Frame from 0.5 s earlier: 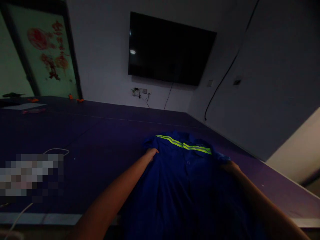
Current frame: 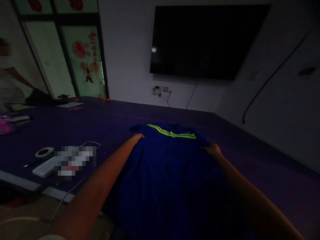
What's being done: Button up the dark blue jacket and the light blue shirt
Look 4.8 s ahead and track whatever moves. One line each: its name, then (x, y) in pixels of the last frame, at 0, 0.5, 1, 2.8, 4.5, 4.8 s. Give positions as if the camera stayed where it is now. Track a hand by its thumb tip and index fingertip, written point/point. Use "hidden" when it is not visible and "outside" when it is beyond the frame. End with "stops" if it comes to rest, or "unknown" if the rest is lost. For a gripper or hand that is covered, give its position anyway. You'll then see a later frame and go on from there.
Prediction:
dark blue jacket with neon stripes: (187, 183) (162, 170) (165, 178) (165, 185) (167, 185) (167, 187)

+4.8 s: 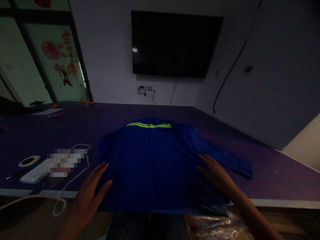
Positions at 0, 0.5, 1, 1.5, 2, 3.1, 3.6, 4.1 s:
dark blue jacket with neon stripes: (154, 165) (154, 164) (154, 165) (154, 153) (152, 150) (151, 150) (152, 148) (152, 147)
left hand: (108, 182)/(108, 164) (142, 145)/(138, 140) (143, 146)/(137, 142) (150, 129)/(149, 130) (151, 130)/(152, 127) (149, 127)/(150, 126) (151, 129)/(152, 125) (150, 130)/(152, 126)
right hand: (198, 167)/(198, 156) (173, 143)/(176, 137) (179, 142)/(184, 139) (161, 127)/(159, 127) (154, 130)/(150, 129) (154, 129)/(151, 127) stops

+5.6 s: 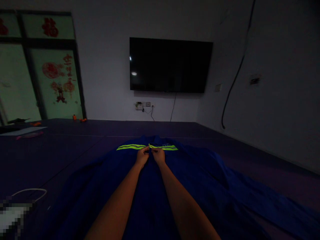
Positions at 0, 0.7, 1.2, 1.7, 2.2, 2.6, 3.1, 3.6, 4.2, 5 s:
right hand: (152, 151)/(150, 150) (152, 152)/(150, 150) (154, 152)/(151, 153) (152, 153)/(149, 153) (151, 155)/(149, 156) (152, 155)/(150, 156) (152, 154)/(150, 156) (152, 155)/(150, 157) (150, 154)/(148, 157) (154, 152)/(151, 150)

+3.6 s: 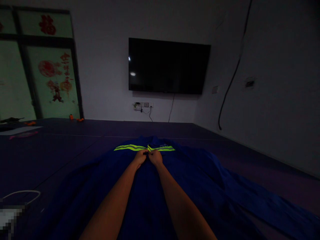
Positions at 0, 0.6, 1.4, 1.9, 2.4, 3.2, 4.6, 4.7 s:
dark blue jacket with neon stripes: (149, 187) (147, 186) (149, 189) (151, 201) (150, 193) (150, 203) (151, 199) (151, 198)
left hand: (146, 158)/(150, 150) (146, 157)/(149, 150) (146, 155)/(146, 148) (147, 166)/(147, 171) (146, 168)/(149, 170) (145, 168)/(148, 168) (148, 168)/(150, 172) (148, 168)/(151, 171)
right hand: (149, 156)/(147, 157) (148, 154)/(146, 157) (152, 153)/(149, 151) (152, 169)/(148, 167) (151, 170)/(149, 168) (151, 168)/(150, 169) (151, 170)/(147, 168) (151, 170)/(148, 168)

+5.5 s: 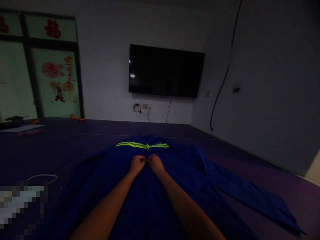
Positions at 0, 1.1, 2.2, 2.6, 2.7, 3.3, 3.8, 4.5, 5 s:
left hand: (145, 161)/(147, 161) (152, 161)/(145, 170) (147, 174)/(147, 180) (147, 173)/(147, 179) (147, 173)/(147, 179) (147, 172)/(147, 180) (148, 174)/(146, 181) (150, 171)/(146, 180) (150, 173)/(145, 182)
right hand: (149, 162)/(147, 162) (155, 158)/(152, 153) (150, 182)/(148, 181) (151, 182)/(148, 182) (151, 182)/(149, 182) (152, 181)/(149, 182) (152, 181)/(149, 183) (151, 179)/(150, 182) (151, 179)/(150, 178)

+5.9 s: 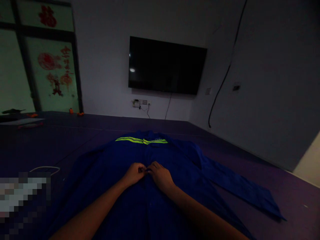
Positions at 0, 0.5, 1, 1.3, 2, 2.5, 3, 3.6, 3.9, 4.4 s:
dark blue jacket with neon stripes: (147, 179) (148, 179) (148, 179) (148, 179) (151, 189) (150, 193) stops
left hand: (148, 173)/(146, 175) (146, 174)/(148, 175) (146, 173)/(149, 174) (146, 173)/(148, 173) (158, 196)/(145, 200) (151, 201)/(145, 206) (154, 201)/(145, 206) (153, 199)/(145, 204) (155, 198)/(145, 202) (155, 197)/(145, 199)
right hand: (150, 172)/(147, 170) (150, 173)/(148, 172) (150, 172)/(149, 173) (151, 172)/(149, 172) (159, 164)/(156, 162) (153, 214)/(152, 207) (153, 210)/(152, 207) (154, 206)/(155, 210) (154, 205)/(153, 207) (153, 202)/(154, 204)

